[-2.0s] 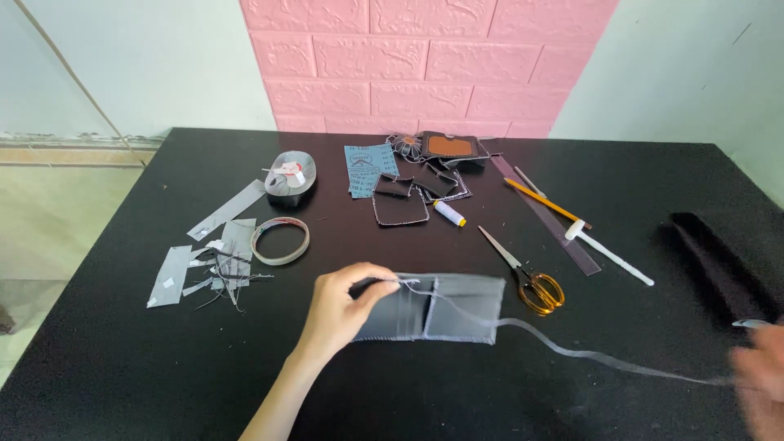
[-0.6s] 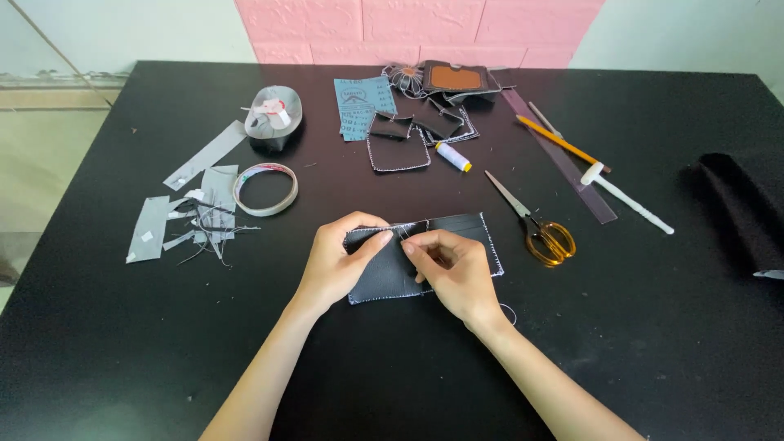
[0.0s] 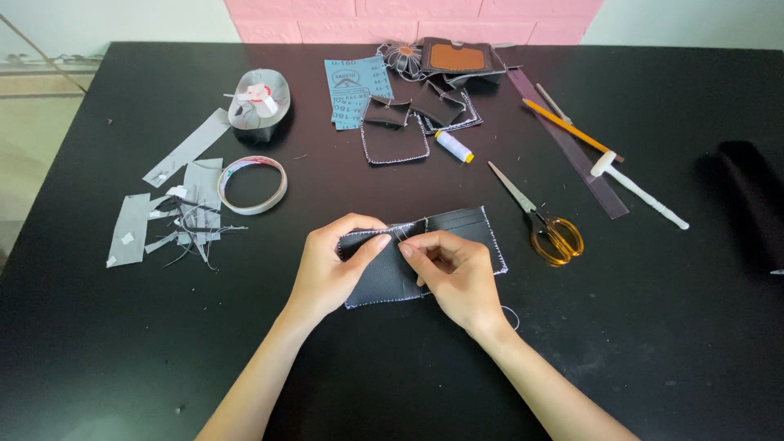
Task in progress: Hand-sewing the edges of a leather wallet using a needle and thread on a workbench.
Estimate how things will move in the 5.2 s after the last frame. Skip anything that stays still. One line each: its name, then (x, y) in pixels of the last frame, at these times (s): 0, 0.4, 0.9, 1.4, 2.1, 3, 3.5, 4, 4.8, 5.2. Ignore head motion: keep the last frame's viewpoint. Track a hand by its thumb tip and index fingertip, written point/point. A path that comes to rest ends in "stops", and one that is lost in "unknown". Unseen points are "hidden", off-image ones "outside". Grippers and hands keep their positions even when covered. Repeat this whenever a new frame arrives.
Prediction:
black leather wallet with white stitching: (419, 257) (422, 251) (422, 256) (423, 245) (423, 229) (416, 235) (413, 235) stops
needle with white thread: (404, 247) (407, 249) (410, 248) (413, 255) (414, 256) (423, 276) (422, 275) (419, 272) (407, 271) (410, 273)
left hand: (385, 236)/(389, 228) (385, 241)/(397, 240) (386, 252)/(404, 250) (391, 253)/(402, 249) (400, 261)/(411, 259) (411, 279)/(420, 280) (411, 282)/(421, 281) (401, 276)/(416, 272) (393, 268)/(404, 269) (393, 274)/(406, 275)
right hand: (406, 248)/(401, 244) (410, 256)/(404, 252) (414, 251)/(407, 244) (417, 256)/(412, 256) (413, 249)/(411, 253) (425, 276)/(422, 276) (426, 274)/(422, 275) (420, 271)/(416, 271) (412, 274)/(406, 269) (414, 277)/(415, 264)

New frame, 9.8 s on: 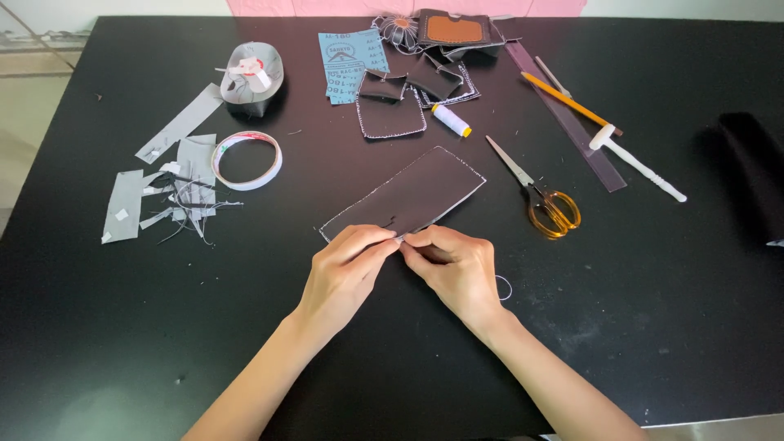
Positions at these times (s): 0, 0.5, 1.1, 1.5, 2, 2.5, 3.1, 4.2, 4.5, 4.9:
black leather wallet with white stitching: (403, 203) (405, 206) (405, 209) (419, 207) (426, 215) (419, 221) (404, 222) (398, 237) stops
needle with white thread: (402, 243) (404, 245) (406, 251) (412, 236) (461, 223) (447, 198) (452, 179) (414, 202) stops
left hand: (386, 243)/(398, 246) (390, 247)/(400, 250) (392, 253)/(403, 255) (393, 239)/(403, 243) (426, 209)/(436, 210) (408, 216)/(412, 204) (389, 207)/(395, 195) (384, 203)/(390, 192) stops
right hand: (402, 249)/(405, 236) (407, 250)/(409, 243) (412, 251)/(408, 249) (412, 241)/(411, 238) (471, 167)/(473, 160) (494, 163)/(489, 169) (605, 112)/(590, 133) (439, 185)/(436, 184) (426, 191)/(428, 185) (425, 200)/(428, 189)

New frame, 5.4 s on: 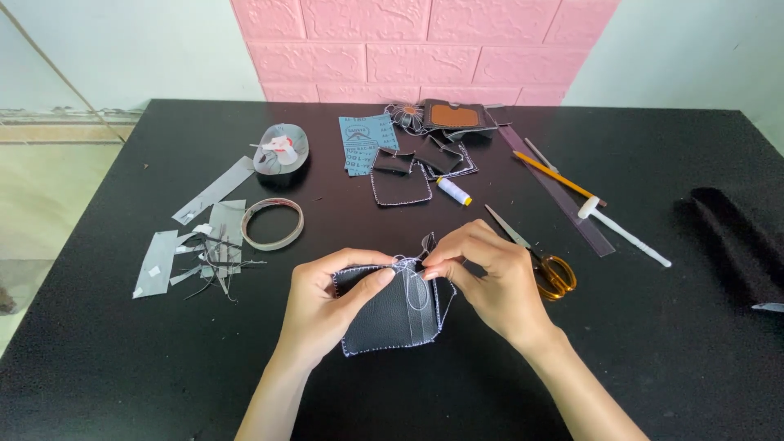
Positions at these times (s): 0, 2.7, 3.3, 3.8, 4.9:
black leather wallet with white stitching: (399, 305) (406, 300) (407, 314) (414, 310) (389, 237)
needle with white thread: (415, 277) (544, 228) (424, 271) (440, 297) hidden
left hand: (391, 272)/(396, 263) (400, 278)/(399, 261) (396, 291)/(404, 269) (403, 292)/(410, 274) (372, 271)/(375, 250)
right hand: (425, 271)/(426, 264) (653, 156)/(659, 162) (414, 297)/(421, 269) (434, 294)/(444, 311) unknown

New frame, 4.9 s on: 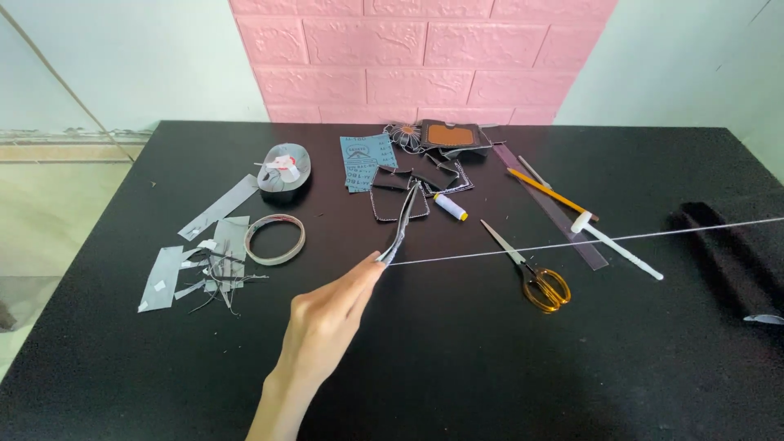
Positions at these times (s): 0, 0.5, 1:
black leather wallet with white stitching: (390, 251) (399, 299) (408, 286)
left hand: (373, 284)/(376, 263) (376, 279)/(384, 272) (387, 287)/(379, 284)

